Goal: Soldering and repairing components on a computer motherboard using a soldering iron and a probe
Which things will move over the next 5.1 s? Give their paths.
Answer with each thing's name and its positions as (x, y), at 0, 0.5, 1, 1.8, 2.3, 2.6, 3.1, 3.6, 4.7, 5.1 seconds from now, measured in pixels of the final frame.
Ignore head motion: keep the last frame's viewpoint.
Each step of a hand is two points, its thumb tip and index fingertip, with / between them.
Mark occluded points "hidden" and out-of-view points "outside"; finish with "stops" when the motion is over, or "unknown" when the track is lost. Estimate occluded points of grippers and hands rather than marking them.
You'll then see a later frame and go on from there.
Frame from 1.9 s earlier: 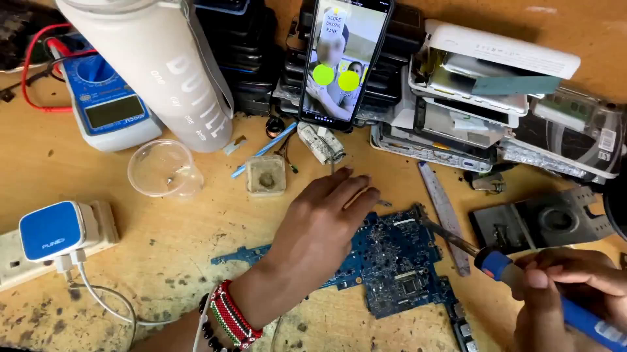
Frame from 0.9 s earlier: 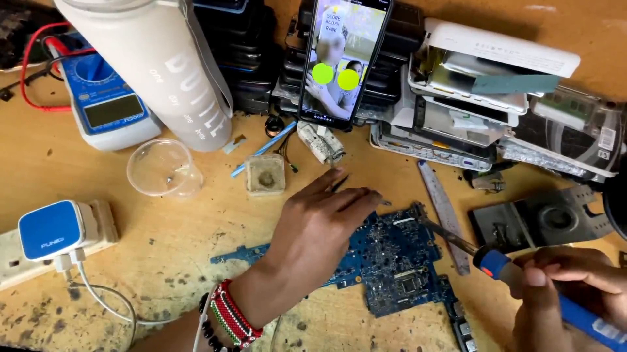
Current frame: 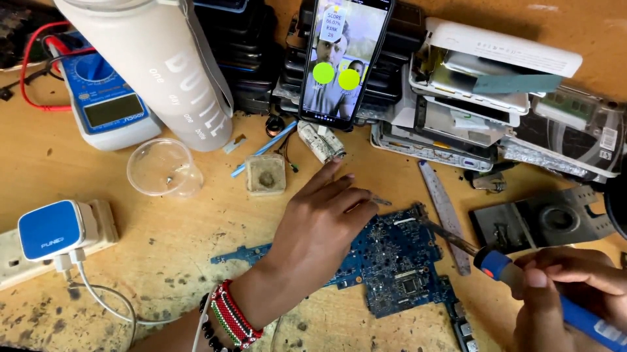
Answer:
blue soldering iron: (514, 276) (514, 276) (513, 276) (513, 276) (511, 279) (509, 283) (487, 286) (485, 279) (482, 281) (479, 282)
left hand: (346, 212)/(372, 212) (354, 214)/(366, 219) (350, 213)/(369, 218) (353, 214)/(361, 205) (344, 216)/(354, 214) (345, 218)/(357, 218) stops
right hand: (535, 257)/(552, 278) (533, 254)/(549, 277) (531, 254)/(548, 277) (528, 252)/(542, 274) (525, 255)/(540, 284) (522, 260)/(537, 280) (494, 279)/(508, 277) (491, 273)/(503, 272) (488, 273)/(500, 274) (486, 276)/(497, 274)

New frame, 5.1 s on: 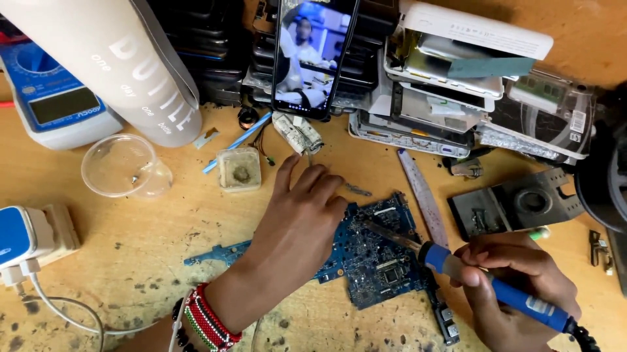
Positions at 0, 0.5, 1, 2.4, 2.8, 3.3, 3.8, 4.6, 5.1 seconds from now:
left hand: (327, 215)/(338, 210) (327, 215)/(339, 210) (322, 214)/(337, 211) (325, 213)/(338, 211) (324, 214)/(354, 197) (325, 212)/(345, 198) (318, 204)/(335, 202) (309, 207)/(336, 193) (316, 215)/(340, 218)
right hand: (465, 263)/(476, 260) (462, 260)/(474, 258) (463, 264)/(474, 259) (459, 269)/(465, 269) (458, 267)/(465, 267) (455, 267)/(463, 269) (457, 268)/(465, 268) stops

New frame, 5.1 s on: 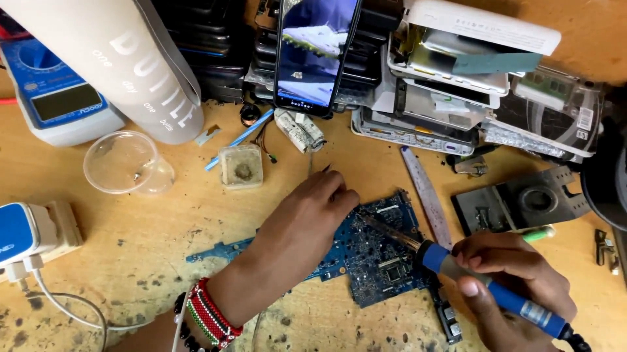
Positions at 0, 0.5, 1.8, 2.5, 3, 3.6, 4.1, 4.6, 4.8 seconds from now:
left hand: (318, 213)/(343, 216) (319, 214)/(343, 216) (326, 213)/(347, 214) (325, 216)/(347, 214) (328, 215)/(347, 213) (329, 215)/(348, 213) (327, 210)/(342, 214) (330, 208)/(342, 201) (328, 209)/(343, 196)

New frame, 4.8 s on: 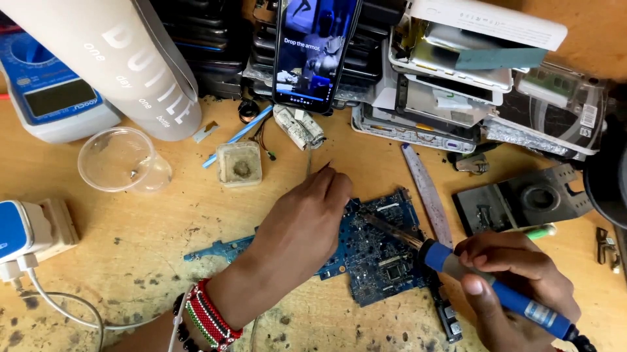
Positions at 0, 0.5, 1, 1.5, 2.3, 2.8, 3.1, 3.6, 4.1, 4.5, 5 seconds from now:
blue soldering iron: (458, 270) (460, 267) (465, 260) (471, 259) (468, 261) stops
left hand: (328, 206)/(343, 193) (320, 213)/(341, 198) stops
right hand: (466, 265)/(477, 262) (469, 261)/(474, 258) (475, 254)/(483, 248) (483, 254)/(490, 248) (480, 254)/(486, 250) (479, 253)/(487, 249) stops

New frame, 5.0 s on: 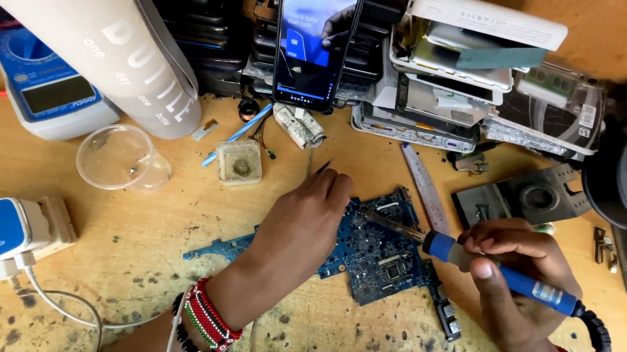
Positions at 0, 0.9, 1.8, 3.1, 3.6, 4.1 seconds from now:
right hand: (476, 255)/(485, 248) (475, 253)/(483, 248) (478, 253)/(487, 246) (469, 256)/(477, 252) stops

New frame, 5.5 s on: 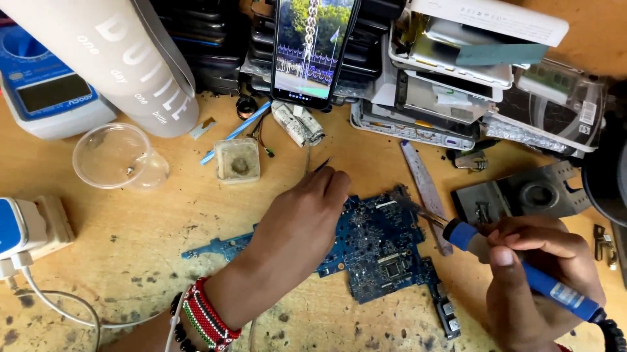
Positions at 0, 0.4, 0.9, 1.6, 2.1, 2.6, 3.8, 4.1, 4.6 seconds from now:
blue soldering iron: (483, 248) (483, 250) (486, 253) (495, 252) (518, 224) (502, 236) (496, 243) stops
right hand: (499, 240)/(510, 246) (497, 241)/(509, 247) (503, 241)/(512, 249) (515, 243)/(517, 245) (501, 222)/(504, 223) (504, 239)/(526, 237) (508, 245)/(519, 241) stops

